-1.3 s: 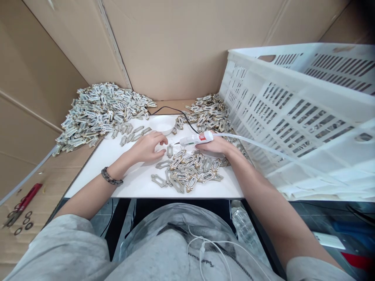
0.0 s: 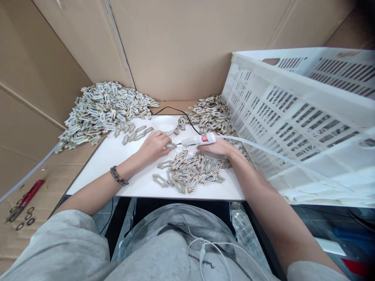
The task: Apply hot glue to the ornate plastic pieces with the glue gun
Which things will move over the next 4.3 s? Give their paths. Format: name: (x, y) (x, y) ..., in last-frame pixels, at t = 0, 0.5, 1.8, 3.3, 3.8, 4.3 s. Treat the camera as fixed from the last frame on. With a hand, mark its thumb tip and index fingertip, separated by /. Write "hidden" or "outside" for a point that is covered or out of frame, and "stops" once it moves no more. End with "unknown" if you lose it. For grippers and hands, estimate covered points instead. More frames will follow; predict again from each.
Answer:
ornate plastic piece: (171, 145) (171, 144) (171, 145) (170, 145) (140, 126) hidden
left hand: (171, 148)/(170, 144) (173, 147)/(172, 143) (173, 147)/(171, 144) (171, 147)/(170, 144) (145, 127)/(142, 127) (141, 128)/(138, 128)

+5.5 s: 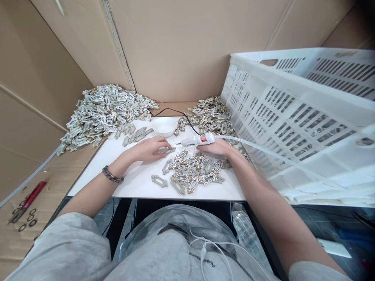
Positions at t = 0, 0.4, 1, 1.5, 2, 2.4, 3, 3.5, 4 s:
left hand: (166, 155)/(171, 150) (154, 147)/(161, 143) (158, 145)/(157, 146) (159, 144)/(157, 145) (162, 143)/(157, 145) (163, 141)/(160, 145) (164, 148)/(165, 149) (166, 149)/(166, 151) (169, 151)/(167, 149)

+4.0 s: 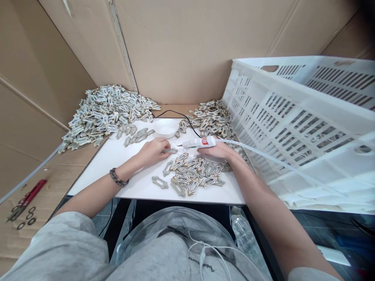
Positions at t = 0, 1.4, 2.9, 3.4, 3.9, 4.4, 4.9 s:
left hand: (170, 153)/(168, 151) (172, 149)/(174, 146) stops

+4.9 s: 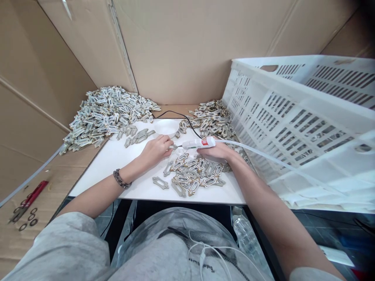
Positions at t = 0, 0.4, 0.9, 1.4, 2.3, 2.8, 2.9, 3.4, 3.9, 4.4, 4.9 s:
ornate plastic piece: (173, 146) (168, 144) (169, 152) (169, 156) (172, 147) stops
left hand: (171, 149)/(171, 145) (169, 146)/(168, 143) (173, 157)/(168, 150) (163, 156)/(170, 155) (173, 149)/(173, 147) stops

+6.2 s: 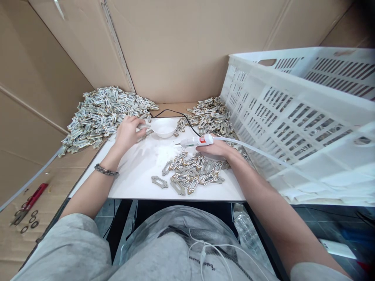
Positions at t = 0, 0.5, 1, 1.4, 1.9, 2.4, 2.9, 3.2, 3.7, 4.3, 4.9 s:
ornate plastic piece: (167, 167) (167, 167) (167, 167) (169, 155) (167, 154) (167, 154) (167, 154) (169, 153) (168, 151) (171, 150) (172, 149)
left hand: (146, 128)/(145, 126) (139, 128)/(138, 128) (171, 173)/(165, 166) (165, 156)/(163, 156) (158, 149)/(160, 145) (161, 149)/(161, 149) (165, 149)/(166, 151) (166, 151)/(166, 153) (167, 152)/(167, 151) (169, 152)/(171, 149) (170, 151)/(171, 148)

